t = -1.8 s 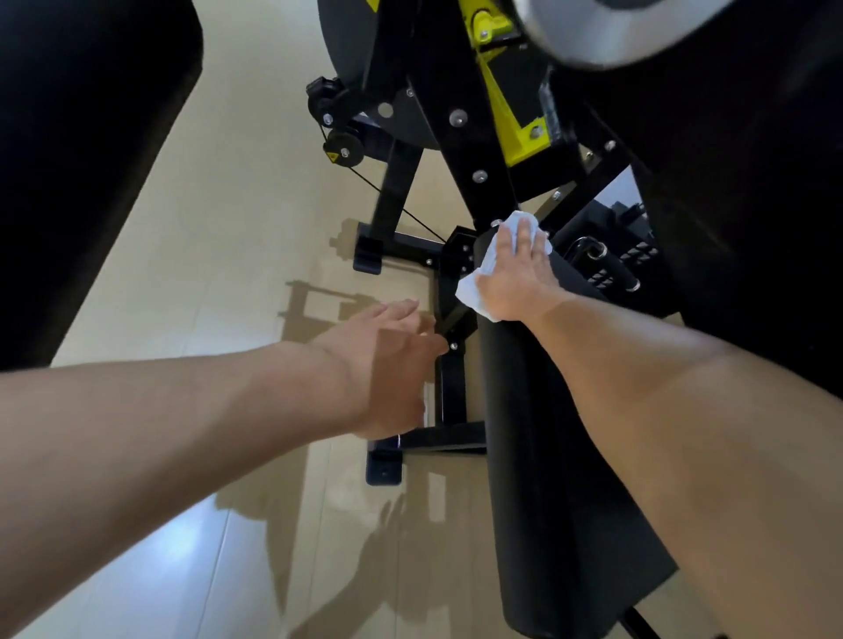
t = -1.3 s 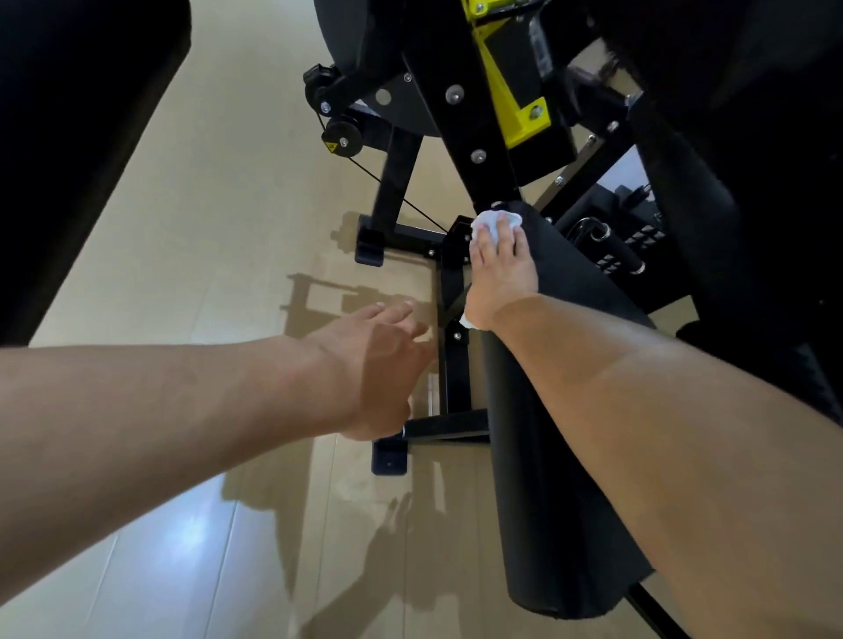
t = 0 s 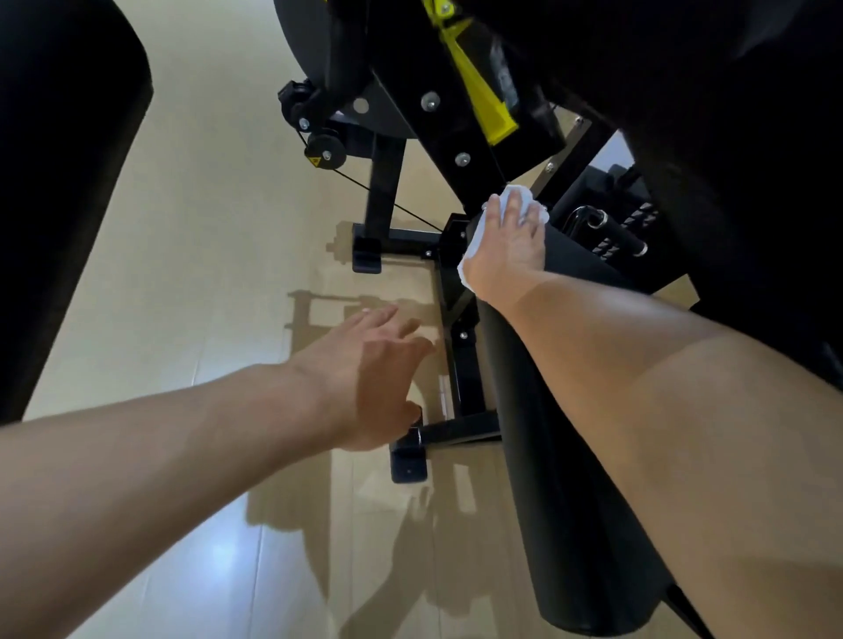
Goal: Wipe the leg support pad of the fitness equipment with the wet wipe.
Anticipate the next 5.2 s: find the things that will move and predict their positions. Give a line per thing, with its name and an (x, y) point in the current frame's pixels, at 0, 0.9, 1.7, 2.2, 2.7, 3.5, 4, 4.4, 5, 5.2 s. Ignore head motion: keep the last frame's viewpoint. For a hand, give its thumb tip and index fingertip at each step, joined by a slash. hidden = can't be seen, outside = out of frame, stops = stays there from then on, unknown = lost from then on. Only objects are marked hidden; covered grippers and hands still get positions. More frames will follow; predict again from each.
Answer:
white wet wipe: (502, 224) (559, 446) hidden hidden outside outside outside outside outside outside
black cylindrical leg roller pad: (55, 184) (55, 184) (55, 184) (55, 184) (55, 184) outside outside outside outside outside
left hand: (422, 397)/(443, 326) (468, 481)/(497, 407) unknown
right hand: (472, 255)/(498, 194) (517, 505)/(544, 433) unknown

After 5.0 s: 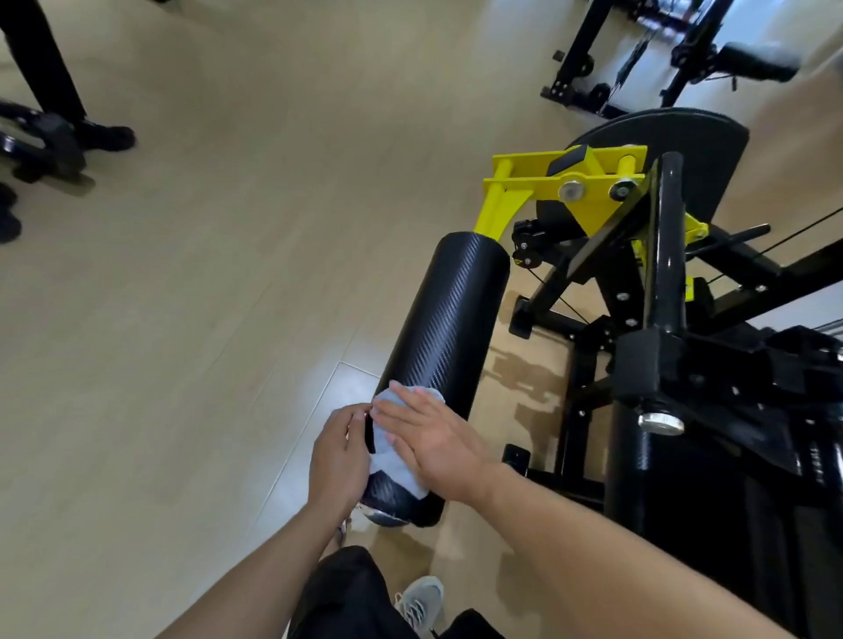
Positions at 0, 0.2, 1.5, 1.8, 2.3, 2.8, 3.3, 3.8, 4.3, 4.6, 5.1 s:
white wet wipe: (399, 441) (418, 361) (391, 464) (416, 378) (471, 259) (433, 362) (408, 401) (457, 250) (410, 393) (416, 440) (428, 437)
left hand: (354, 413)/(376, 409) (371, 374)/(383, 365) (353, 439)/(366, 443) (362, 402)/(364, 415) (436, 443)/(406, 358) (390, 427)/(378, 390) (373, 390)/(387, 416) (388, 374)/(365, 421) (363, 422)/(368, 412) (364, 465)/(366, 434) (399, 455)/(374, 407)
right hand: (392, 431)/(378, 411) (414, 344)/(404, 330) (387, 470)/(386, 430) (420, 367)/(418, 335) (483, 244)/(499, 229) (424, 384)/(414, 358) (396, 416)/(399, 377) (464, 248)/(475, 226) (404, 416)/(399, 378) (405, 463)/(402, 434) (411, 454)/(408, 425)

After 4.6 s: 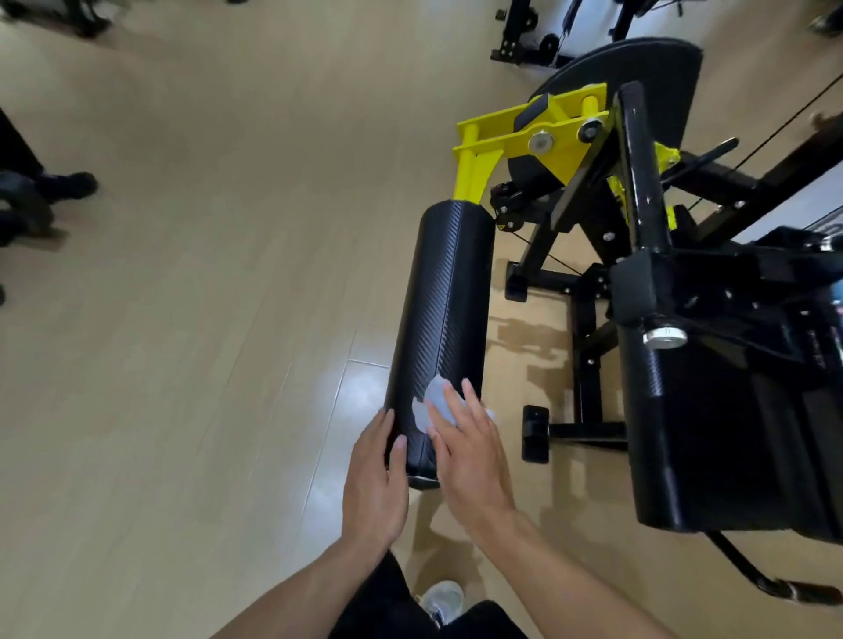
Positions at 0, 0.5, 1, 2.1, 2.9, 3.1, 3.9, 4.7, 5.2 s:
white wet wipe: (440, 404) (450, 398) (449, 301) (433, 225) (405, 419) (411, 302) (442, 239) (427, 237) (399, 428)
left hand: (396, 435)/(391, 409) (427, 421)/(393, 383) (411, 416)/(393, 383) (448, 365)/(388, 334) (466, 477)/(365, 431) (459, 477)/(372, 434) (454, 423)/(394, 380) (458, 432)/(377, 386) (458, 529)/(353, 461)
right hand: (433, 427)/(425, 402) (438, 417)/(429, 391) (429, 329)/(430, 318) (434, 249)/(431, 251) (437, 456)/(399, 450) (421, 322)/(402, 313) (435, 262)/(433, 247) (418, 261)/(415, 262) (411, 471)/(384, 449)

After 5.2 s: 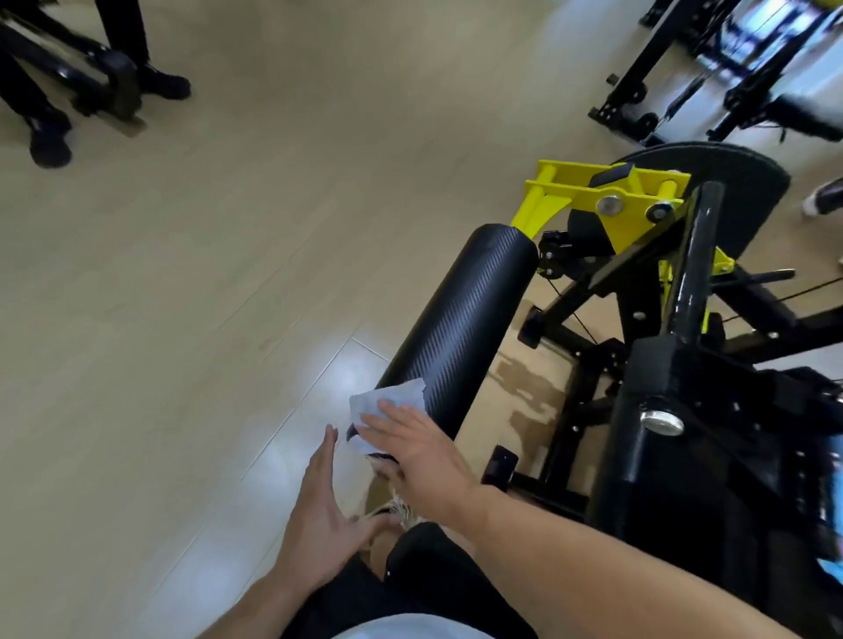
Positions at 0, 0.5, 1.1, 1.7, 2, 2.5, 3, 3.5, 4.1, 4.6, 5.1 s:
white wet wipe: (383, 411) (496, 416) (433, 416) (426, 399) (414, 415) (455, 303) (500, 241) (405, 410) (447, 319) (497, 232) (453, 339)
black cylindrical leg roller pad: (448, 336) (442, 353) (448, 351) (451, 343) (452, 344) (448, 354) (450, 350) (458, 345) stops
left hand: (404, 523)/(331, 423) (444, 491)/(395, 404) (410, 467)/(366, 391) (440, 463)/(365, 391) (437, 464)/(369, 394) (425, 460)/(368, 401) (431, 461)/(364, 394) (433, 463)/(377, 395) (446, 443)/(391, 365) (442, 411)/(399, 361) (396, 363)/(412, 367)
right hand: (380, 454)/(362, 425) (530, 396)/(517, 398) (459, 380)/(447, 389) (434, 385)/(437, 367) (424, 422)/(404, 391) (454, 310)/(448, 287) (506, 240)/(511, 221) (422, 419)/(394, 390) (453, 328)/(439, 309) (505, 234)/(503, 222) (455, 361)/(453, 329)

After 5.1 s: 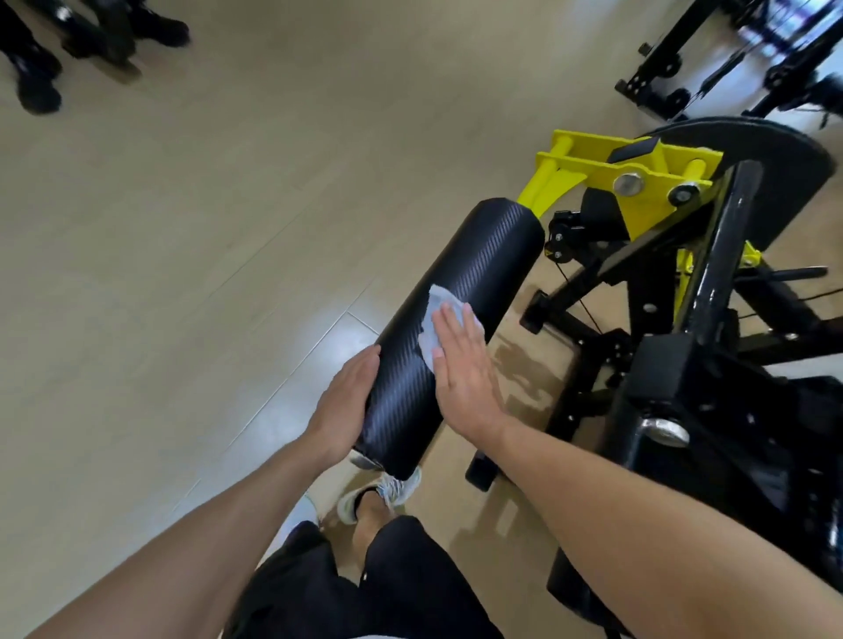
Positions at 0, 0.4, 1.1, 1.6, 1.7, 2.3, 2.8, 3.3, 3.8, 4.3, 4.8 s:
white wet wipe: (441, 323) (379, 407) (479, 210) (349, 411) (355, 425) (467, 280) (467, 264) (463, 276) (480, 240) (407, 345) (383, 403)
left hand: (373, 347)/(394, 351) (345, 333)/(375, 348) (340, 341)/(343, 341) (311, 389)/(332, 394) (309, 396)/(324, 395) (344, 383)/(354, 387) (353, 395)/(349, 378) (338, 384)/(349, 373) (350, 373)/(359, 378) (352, 376)/(356, 377) (337, 381)/(352, 384)
right hand: (441, 347)/(442, 312) (391, 433)/(374, 393) (483, 213)/(487, 221) (356, 437)/(339, 406) (366, 451)/(343, 417) (471, 287)/(480, 258) (468, 273)/(462, 250) (464, 286)/(459, 259) (484, 249)/(483, 232) (413, 364)/(402, 334) (383, 421)/(383, 378)

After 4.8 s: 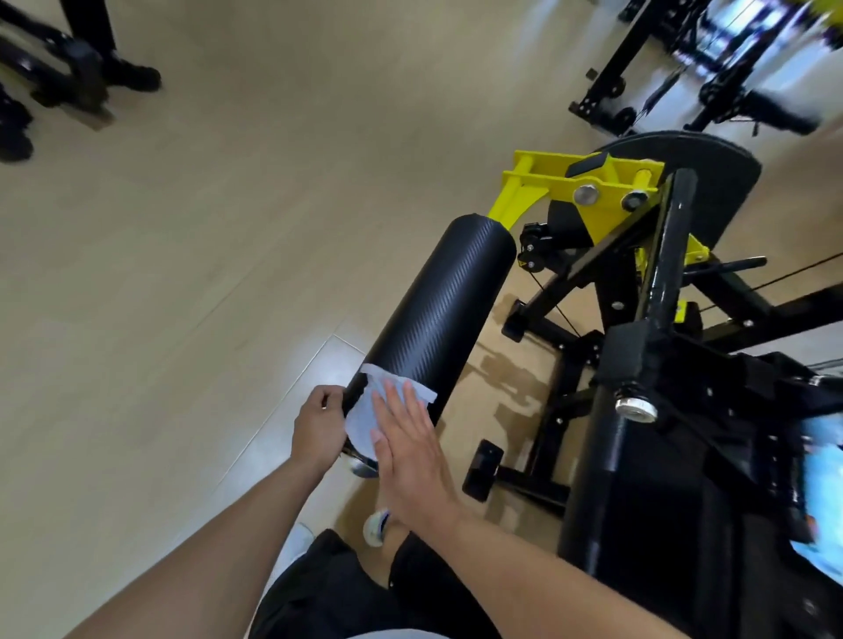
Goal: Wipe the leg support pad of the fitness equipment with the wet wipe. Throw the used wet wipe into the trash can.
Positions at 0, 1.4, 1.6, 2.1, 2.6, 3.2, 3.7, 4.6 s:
white wet wipe: (379, 410) (403, 350) (377, 400) (452, 288) (394, 344) (383, 388) (489, 261) outside
black cylindrical leg roller pad: (435, 332) (421, 334) (427, 332) (423, 336) (431, 327) (429, 327) (439, 328) (449, 416)
left hand: (332, 395)/(348, 397) (408, 464)/(339, 399) (397, 472)/(339, 398) (361, 443)/(351, 400) (420, 465)/(334, 391) (413, 468)/(343, 398) (381, 431)/(343, 393) outside
right hand: (381, 427)/(377, 386) (405, 368)/(399, 336) (382, 416)/(366, 385) (458, 299)/(457, 270) (410, 356)/(388, 331) (406, 405)/(375, 376) (482, 271)/(499, 268) outside

